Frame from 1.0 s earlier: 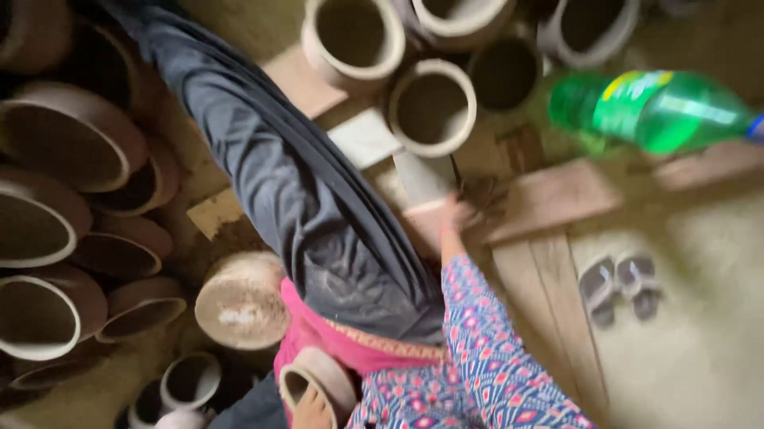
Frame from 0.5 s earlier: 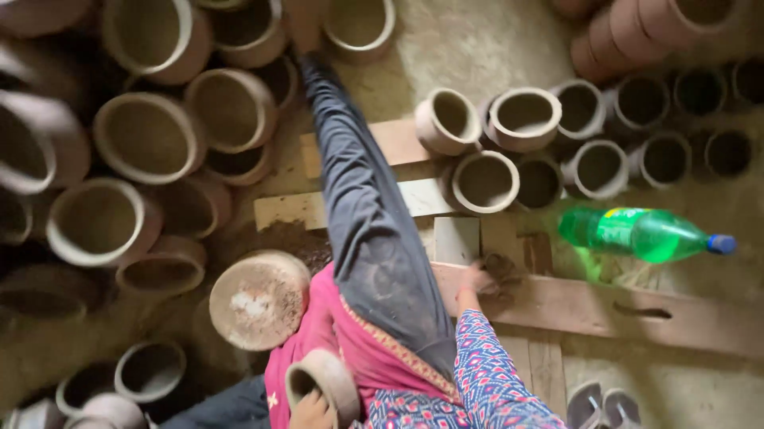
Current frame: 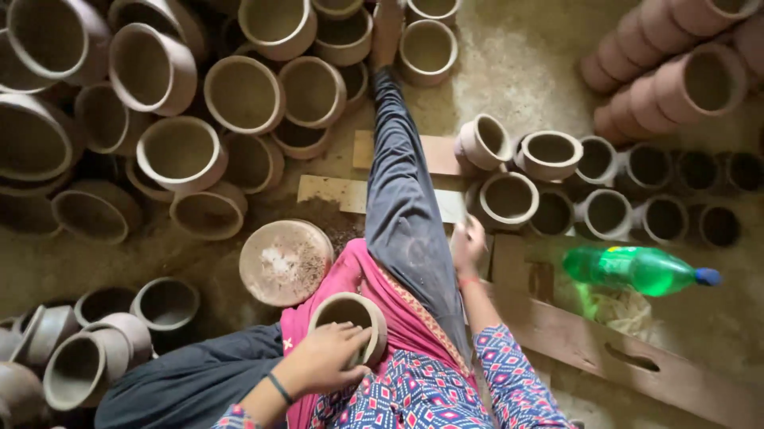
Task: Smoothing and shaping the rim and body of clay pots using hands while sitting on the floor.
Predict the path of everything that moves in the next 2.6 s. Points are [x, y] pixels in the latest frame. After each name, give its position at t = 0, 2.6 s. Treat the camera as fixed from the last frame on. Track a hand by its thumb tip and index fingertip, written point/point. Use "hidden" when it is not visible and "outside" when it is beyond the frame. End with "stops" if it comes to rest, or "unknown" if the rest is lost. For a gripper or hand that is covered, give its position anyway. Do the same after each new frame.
right hand: [460, 226]/[468, 217] [347, 231]/[353, 219]

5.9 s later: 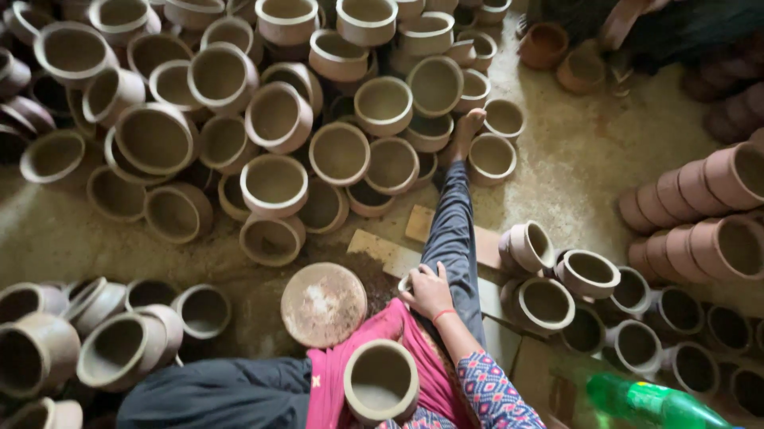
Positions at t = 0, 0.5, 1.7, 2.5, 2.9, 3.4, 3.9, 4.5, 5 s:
small clay pot: [381, 381] [381, 381] [365, 375] [350, 383] [351, 385] [373, 385] [395, 367] [379, 379] [379, 379]
ring-shaped scraping tool: [409, 285] [404, 287] [357, 324] [332, 382] [332, 385] [363, 350] [355, 363] [366, 375] [363, 369]
right hand: [398, 292]/[408, 283] [396, 299]/[399, 279] [357, 323]/[345, 329] [330, 401]/[319, 359] [325, 400]/[319, 356] [357, 377]/[346, 342] [357, 374]/[352, 346] [347, 382]/[352, 353] [356, 379]/[354, 352]

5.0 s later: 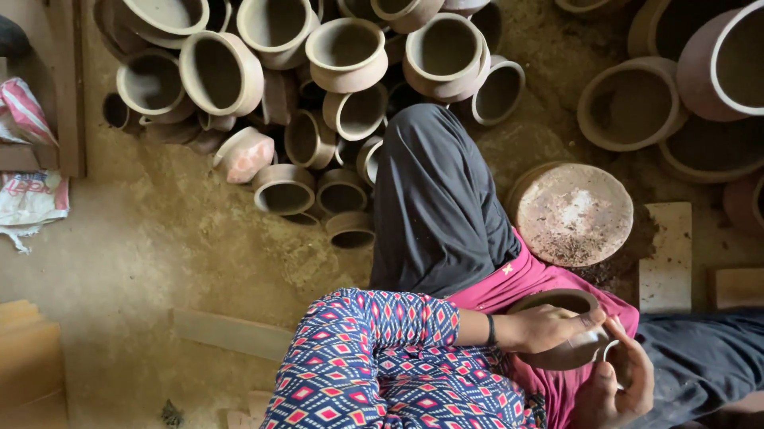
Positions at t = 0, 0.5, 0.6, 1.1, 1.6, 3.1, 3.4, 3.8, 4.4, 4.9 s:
small clay pot: [557, 330] [573, 315] [582, 325] [578, 350] [599, 319] [578, 346] [582, 325] [591, 314] [604, 308] [599, 310]
ring-shaped scraping tool: [616, 361] [659, 350] [652, 347] [624, 335] [610, 375] hidden [643, 324] [591, 364] [607, 353] [626, 342]
left hand: [595, 312]/[590, 340] [576, 291]/[590, 324] [581, 289]/[606, 328] [568, 387]/[543, 365] [585, 292]/[612, 322] [570, 379]/[540, 349] [585, 334]/[574, 342] [579, 287]/[604, 319] [611, 309]/[619, 318] [609, 325]/[596, 336]
right hand: [608, 363]/[619, 331] [648, 356]/[656, 322] [618, 390]/[637, 346] [644, 332]/[617, 317] [593, 360]/[641, 356] [625, 317]/[599, 309] [657, 329]/[647, 309] [566, 349]/[616, 346] [589, 333]/[638, 342] [615, 328]/[661, 330]

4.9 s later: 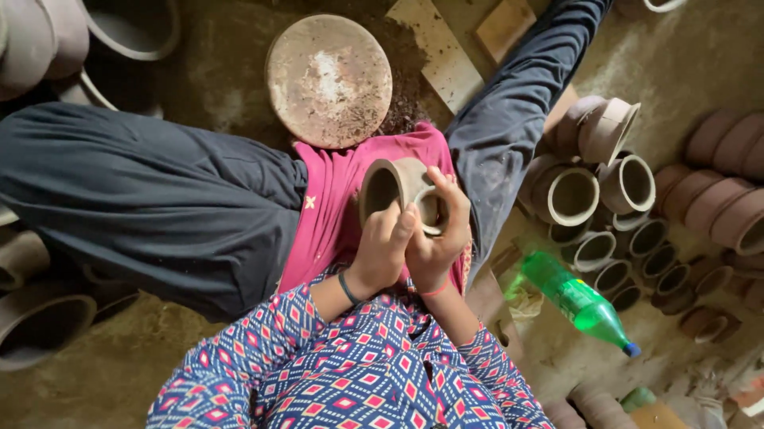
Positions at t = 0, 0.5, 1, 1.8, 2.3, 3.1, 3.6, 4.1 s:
small clay pot: [396, 200] [400, 198] [401, 207] [395, 221] [384, 218] [390, 228] [387, 226] [400, 238]
ring-shaped scraping tool: [431, 211] [437, 230] [444, 220] [426, 173] [435, 233] [438, 227] [424, 252] [424, 186]
left hand: [408, 212]/[415, 216] [415, 220]/[423, 210] [439, 253]/[425, 231] [422, 262]/[394, 256] [411, 259]/[410, 219] [413, 276]/[413, 239] [412, 274]/[413, 240] [404, 276]/[401, 269]
right hand: [417, 205]/[445, 179] [416, 224]/[450, 200] [430, 214]/[449, 189] [435, 171]/[417, 157] [424, 243]/[421, 204] [426, 238]/[419, 193] [412, 263]/[408, 207] [437, 182]/[413, 170]

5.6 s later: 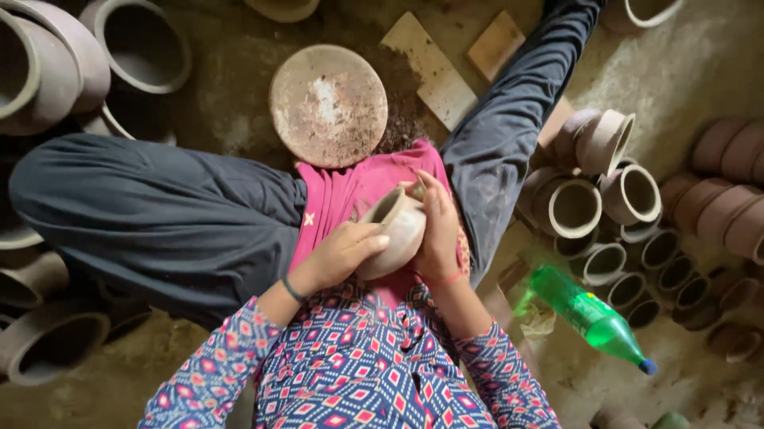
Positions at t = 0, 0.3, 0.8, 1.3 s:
small clay pot: [392, 234] [370, 241] [358, 245] [354, 247]
ring-shaped scraping tool: [417, 191] [392, 223] [371, 227] [371, 230]
left hand: [384, 245]/[386, 246] [360, 213]/[387, 227] [351, 217]/[372, 211] [357, 208]/[386, 210]
right hand: [434, 188]/[414, 175] [368, 234]/[397, 187] [353, 238]/[368, 197] [356, 238]/[368, 199]

